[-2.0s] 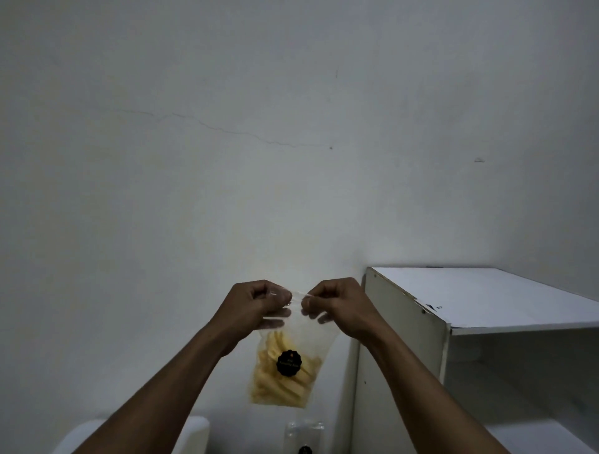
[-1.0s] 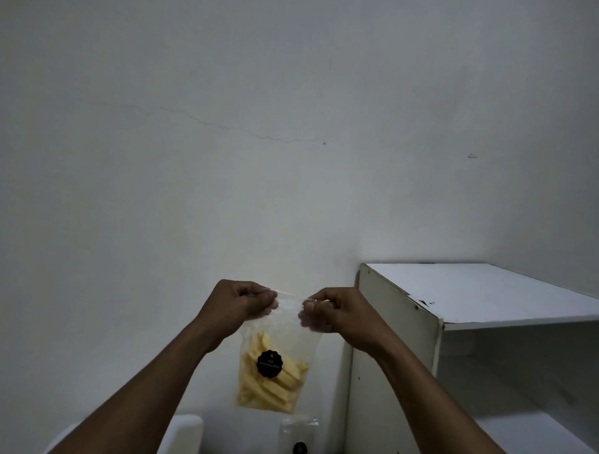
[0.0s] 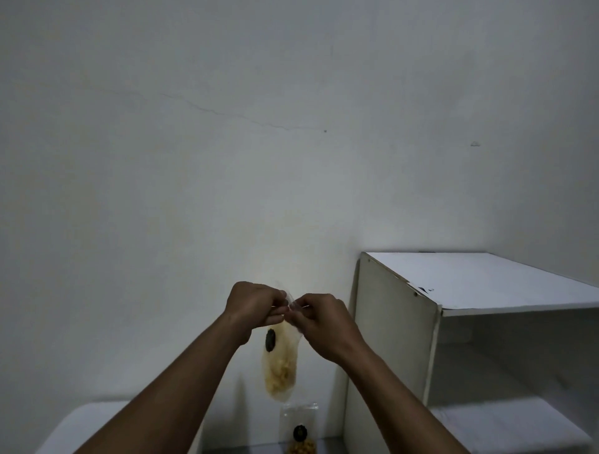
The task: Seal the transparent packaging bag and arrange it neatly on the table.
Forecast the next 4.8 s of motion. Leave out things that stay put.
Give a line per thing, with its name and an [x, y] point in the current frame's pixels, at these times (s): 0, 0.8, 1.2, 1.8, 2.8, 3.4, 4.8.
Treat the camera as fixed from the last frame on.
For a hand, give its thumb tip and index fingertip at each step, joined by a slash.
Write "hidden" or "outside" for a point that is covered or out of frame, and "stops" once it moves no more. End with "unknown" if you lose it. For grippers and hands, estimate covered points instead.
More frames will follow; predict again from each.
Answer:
clear bag of yellow snack sticks: [281, 351] [283, 359] [303, 363] [287, 375] [271, 356] [272, 357] [284, 351]
left hand: [281, 300]/[284, 303] [287, 313]/[290, 313] [295, 316]/[274, 297] [293, 308]/[293, 311] [272, 296]/[270, 299] [275, 297]/[274, 301] [279, 289]/[283, 293]
right hand: [287, 310]/[290, 315] [299, 309]/[299, 324] [313, 319]/[310, 329] [308, 312]/[307, 314] [308, 303]/[307, 306] [300, 301]/[300, 306] [300, 293]/[299, 299]

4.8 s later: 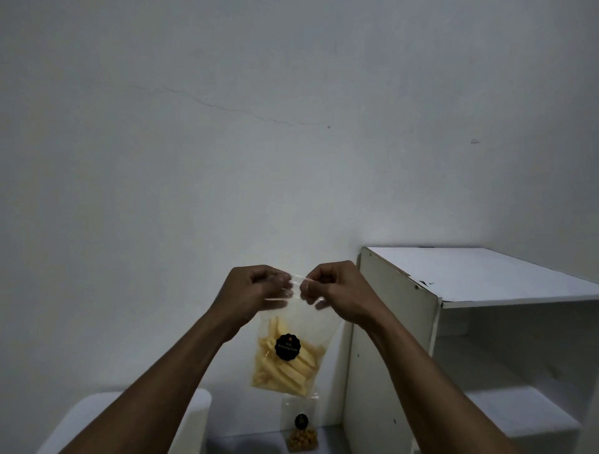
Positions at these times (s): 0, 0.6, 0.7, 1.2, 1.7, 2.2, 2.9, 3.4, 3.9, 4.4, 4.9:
clear bag of yellow snack sticks: [291, 341] [286, 339] [285, 338] [276, 335] [275, 347] [282, 342] [272, 340] [276, 339] [289, 343] [289, 343] [276, 347]
left hand: [285, 281]/[289, 285] [272, 277]/[273, 286] [271, 276]/[274, 287] [269, 278]/[272, 283] [280, 285]/[281, 292] [279, 282]/[279, 287] [282, 288]/[278, 276] [286, 282]/[283, 272] [285, 285]/[286, 292] [284, 294]/[288, 296] [277, 301]/[282, 305]
right hand: [305, 286]/[305, 292] [299, 286]/[298, 291] [295, 286]/[295, 291] [303, 286]/[303, 294] [300, 293]/[297, 301] [304, 289]/[304, 299] [307, 293]/[304, 296] [313, 292]/[310, 304] [300, 297]/[297, 310] [287, 298]/[287, 307] [295, 305]/[289, 315]

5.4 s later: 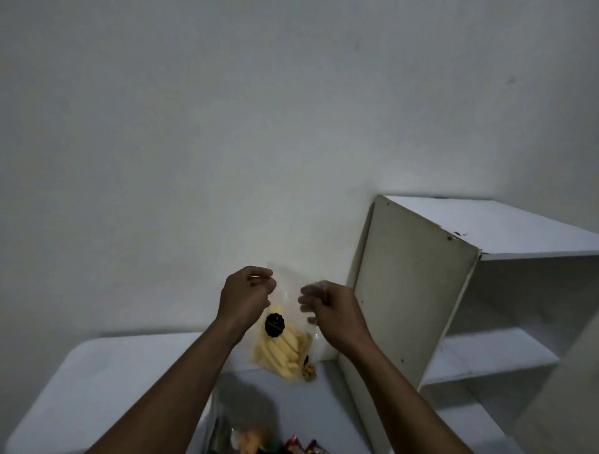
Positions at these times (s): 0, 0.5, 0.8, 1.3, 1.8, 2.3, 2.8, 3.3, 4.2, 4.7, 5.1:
clear bag of yellow snack sticks: [285, 328] [281, 344] [271, 355] [265, 359] stops
clear bag of orange snacks: [251, 440] [251, 440] [251, 440] [251, 440] [250, 440] [249, 440] [270, 403] [300, 380] [320, 364] [315, 339] [311, 317]
left hand: [273, 282]/[272, 275] [266, 342]/[264, 340] [256, 355]/[253, 351] [246, 366]/[244, 358] [255, 414]/[251, 403] outside [260, 424]/[264, 421] [283, 369]/[289, 371] [297, 288]/[302, 287] [302, 267]/[308, 276] [293, 252]/[295, 260]
right hand: [314, 298]/[300, 295] [291, 342]/[294, 333] [280, 361]/[286, 349] [281, 364]/[283, 351] [258, 398]/[254, 381] [250, 420]/[238, 418] [285, 393]/[278, 392] [314, 360]/[317, 342] [330, 284]/[320, 302] [325, 273]/[323, 278] [328, 256]/[325, 261]

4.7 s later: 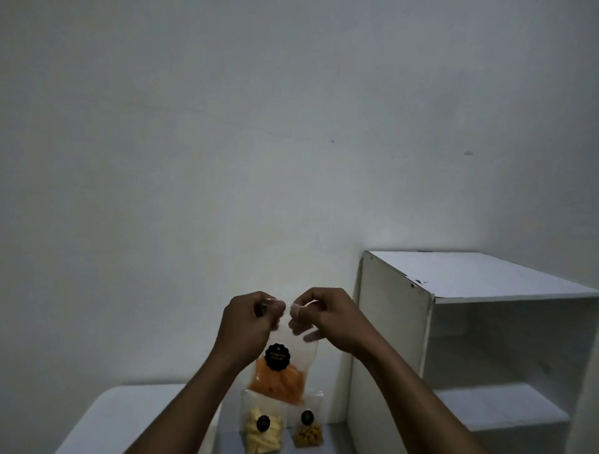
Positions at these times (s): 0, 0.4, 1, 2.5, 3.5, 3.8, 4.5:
clear bag of orange snacks: [282, 359] [278, 341] [278, 329] [272, 328] [266, 325] [267, 321] [255, 324]
left hand: [280, 305]/[283, 312] [272, 293]/[273, 300] [269, 281]/[272, 287] [268, 285]/[273, 287] [272, 284]/[273, 288] [264, 279]/[269, 283] [245, 277]/[248, 281]
right hand: [296, 309]/[296, 314] [297, 295]/[297, 300] [307, 292]/[306, 295] [286, 284]/[285, 290] [285, 284]/[284, 287] [291, 285]/[290, 288] [281, 286]/[279, 291]

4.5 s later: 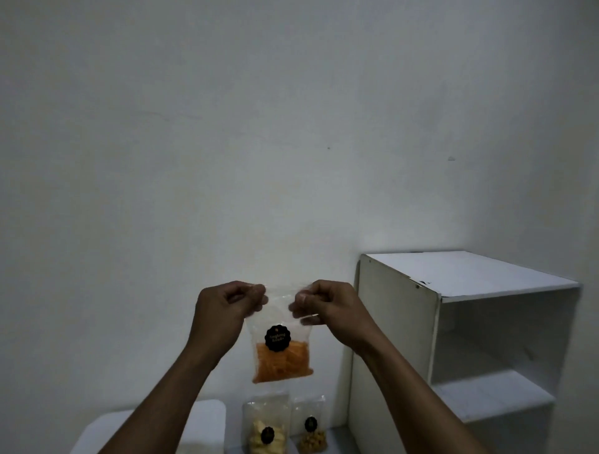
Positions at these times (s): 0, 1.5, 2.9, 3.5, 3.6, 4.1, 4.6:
clear bag of orange snacks: [281, 338] [282, 354] [317, 404] [319, 442] [318, 441] stops
left hand: [262, 289]/[266, 294] [285, 320]/[288, 323] [299, 402]/[302, 398] [309, 438]/[307, 438] [306, 439]/[305, 435] [298, 442]/[297, 435] outside
right hand: [300, 297]/[297, 302] [300, 324]/[299, 334] [323, 381]/[325, 373] [330, 446]/[331, 440] [329, 445]/[330, 437] [327, 438]/[332, 421] outside/[289, 436]

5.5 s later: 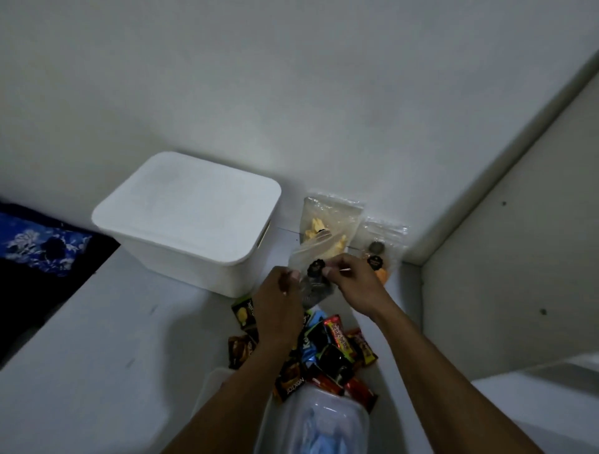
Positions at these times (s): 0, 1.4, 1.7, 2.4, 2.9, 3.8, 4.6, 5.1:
clear bag of dark snacks: [314, 272] outside outside hidden outside outside outside outside

